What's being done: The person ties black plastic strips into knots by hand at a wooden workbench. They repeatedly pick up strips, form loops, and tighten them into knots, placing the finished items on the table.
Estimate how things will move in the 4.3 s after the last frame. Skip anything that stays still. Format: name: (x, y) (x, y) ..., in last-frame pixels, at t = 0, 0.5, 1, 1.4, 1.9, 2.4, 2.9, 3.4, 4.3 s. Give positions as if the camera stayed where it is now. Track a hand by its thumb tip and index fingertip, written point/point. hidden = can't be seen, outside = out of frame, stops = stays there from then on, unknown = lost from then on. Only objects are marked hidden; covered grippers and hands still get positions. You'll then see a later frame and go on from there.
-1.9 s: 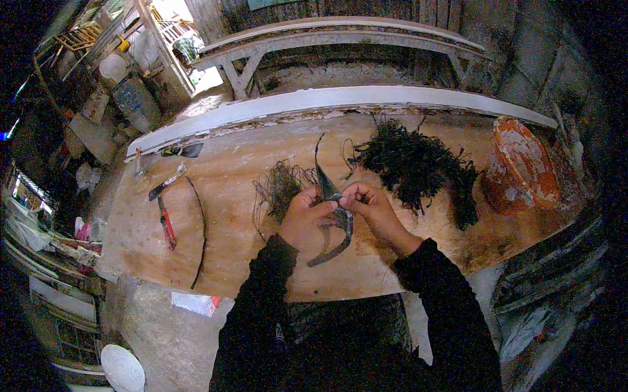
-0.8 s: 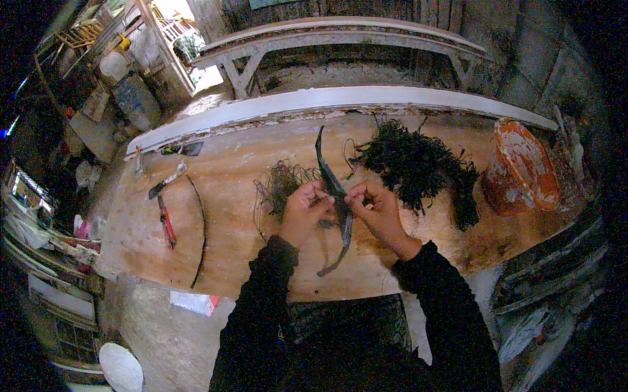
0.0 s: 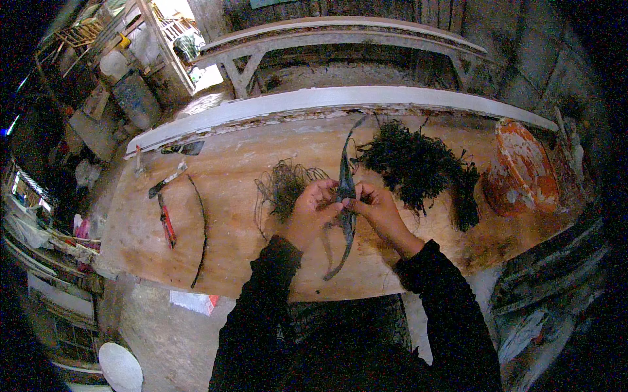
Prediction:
black plastic strip: (346, 197) (346, 198) (347, 196) (337, 189) (337, 187) (327, 182) (324, 180) (313, 185) (322, 197)
left hand: (343, 204)/(337, 184) (339, 203)/(334, 185) (343, 208)/(340, 189) (336, 202)/(332, 183) (335, 201)/(330, 181) (330, 195)/(323, 179) (332, 202)/(327, 180) (320, 186)/(317, 181) (325, 191)/(325, 189)
right hand: (346, 203)/(353, 205) (346, 202)/(349, 196) (345, 207)/(343, 187) (342, 211)/(342, 188) (344, 209)/(343, 187) (340, 217)/(339, 192) (342, 211)/(341, 191) (338, 219)/(336, 202) (345, 237)/(335, 213)

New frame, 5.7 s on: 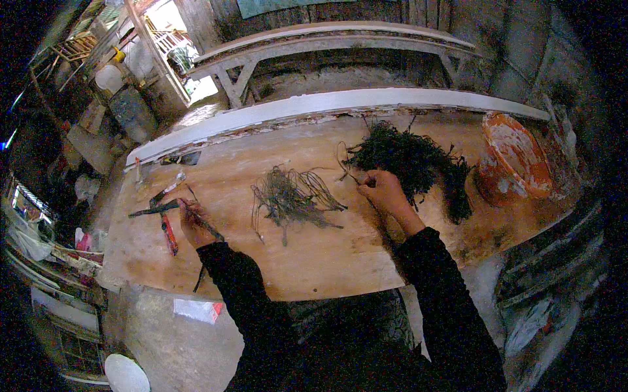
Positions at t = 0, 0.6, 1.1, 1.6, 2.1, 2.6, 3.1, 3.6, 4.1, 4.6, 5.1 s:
black plastic strip: (175, 205) (231, 180) (331, 203) (332, 203) (339, 205) (201, 194) (242, 192) (327, 198) (334, 207) stops
thin curved black plastic strip: (359, 182) (366, 207) (366, 228) stops
narrow black plastic strip: hidden hidden hidden hidden hidden (369, 178) (361, 209) (364, 236) (373, 239) (393, 202) (393, 202)
left hand: (174, 208)/(175, 204) (226, 173)/(234, 173) (331, 194)/(330, 193) (331, 201)/(329, 202) (331, 201)/(332, 196) (168, 198)/(184, 196) (217, 179)/(222, 177) (325, 200)/(323, 196) (328, 199)/(325, 198) (326, 202)/(325, 202) (327, 204)/(326, 204)
right hand: (362, 186)/(367, 183) (352, 186)/(355, 182) (338, 199)/(340, 199) (337, 203)/(343, 200) (340, 202)/(347, 199) (360, 184)/(365, 183) (353, 188)/(356, 185) (333, 197)/(332, 201) (334, 196)/(334, 199) (334, 198)/(335, 201) (334, 204)/(340, 205)

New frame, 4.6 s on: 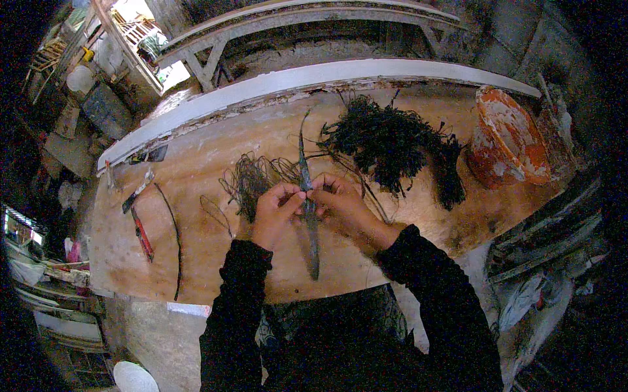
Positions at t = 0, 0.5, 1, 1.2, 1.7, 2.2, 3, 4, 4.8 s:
black plastic strip: (308, 198) (307, 196) (311, 189) (270, 176) (143, 239) (319, 189) (286, 165) (298, 130) (307, 163)
narrow black plastic strip: hidden hidden hidden (319, 179) (329, 193) (327, 218) stops
left hand: (303, 195)/(301, 195) (303, 197)/(302, 196) (303, 197)/(302, 191) (256, 185)/(261, 177) (103, 217)/(110, 212) (296, 194)/(295, 187) (244, 169)/(246, 163) (290, 176)/(292, 176) (310, 192)/(310, 183)
right hand: (310, 191)/(313, 193) (311, 198)/(318, 197) (320, 190)/(323, 184) (322, 182)/(329, 178) (320, 188)/(329, 180) (352, 139)/(315, 155) (329, 159)/(334, 177) (324, 173)/(324, 174) (315, 187)/(319, 179)

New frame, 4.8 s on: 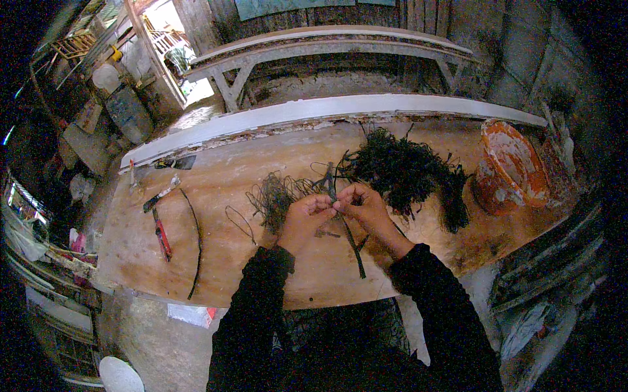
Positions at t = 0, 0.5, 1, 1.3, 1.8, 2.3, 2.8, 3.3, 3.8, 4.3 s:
black plastic strip: (331, 184) (312, 181) (320, 187) (316, 184) (312, 182) (311, 181) (303, 173) (309, 183) (342, 192) (334, 204)
left hand: (331, 210)/(332, 203) (320, 198)/(319, 201) (320, 203)/(319, 206) (319, 202)/(318, 202) (317, 201)/(317, 202) (316, 202)/(312, 202) (309, 201)/(308, 197) (319, 205)/(315, 205) (324, 205)/(324, 203) (331, 207)/(331, 204)
right hand: (336, 206)/(341, 200) (332, 217)/(326, 206) (327, 227)/(323, 216) (326, 225)/(322, 216) (328, 227)/(321, 211) (324, 229)/(318, 218) (333, 215)/(331, 205) (329, 206)/(330, 214) (337, 214)/(337, 205) (337, 211)/(337, 204)

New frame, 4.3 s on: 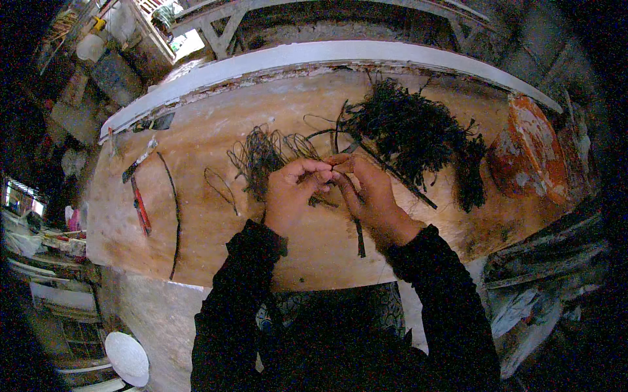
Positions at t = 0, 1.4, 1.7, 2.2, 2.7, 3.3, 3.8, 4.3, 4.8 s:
black plastic strip: (332, 169) (341, 187) (336, 180) (330, 169) (330, 173) (334, 175) (332, 170) (332, 170) (327, 173)
left hand: (327, 172)/(328, 167) (330, 184)/(326, 174) (335, 184)/(318, 157) (327, 177)/(308, 141) (326, 175)/(312, 151) (327, 172)/(327, 168) (326, 174)/(329, 165) (330, 176)/(333, 167) (321, 171)/(320, 171)

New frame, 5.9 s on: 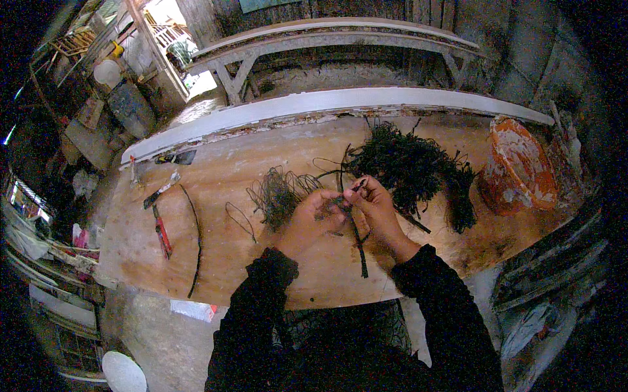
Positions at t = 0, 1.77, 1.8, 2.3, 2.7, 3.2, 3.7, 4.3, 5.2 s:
black plastic strip: (347, 196) (306, 211) (307, 211) (348, 202) (344, 190) (312, 209) (358, 203) (316, 196) (360, 203)
left hand: (341, 217)/(338, 198) (294, 191)/(293, 189) (295, 192)/(294, 190) (334, 216)/(327, 212) (328, 206)/(322, 204) (299, 189)/(297, 189) (347, 232)/(342, 225) (294, 183)/(293, 182) (347, 228)/(347, 223)
right hand: (346, 192)/(352, 192) (329, 245)/(323, 238) (328, 247)/(321, 241) (360, 186)/(366, 186) (365, 176)/(366, 172) (332, 237)/(330, 235) (366, 182)/(365, 179) (342, 206)/(344, 203) (365, 181)/(366, 177)

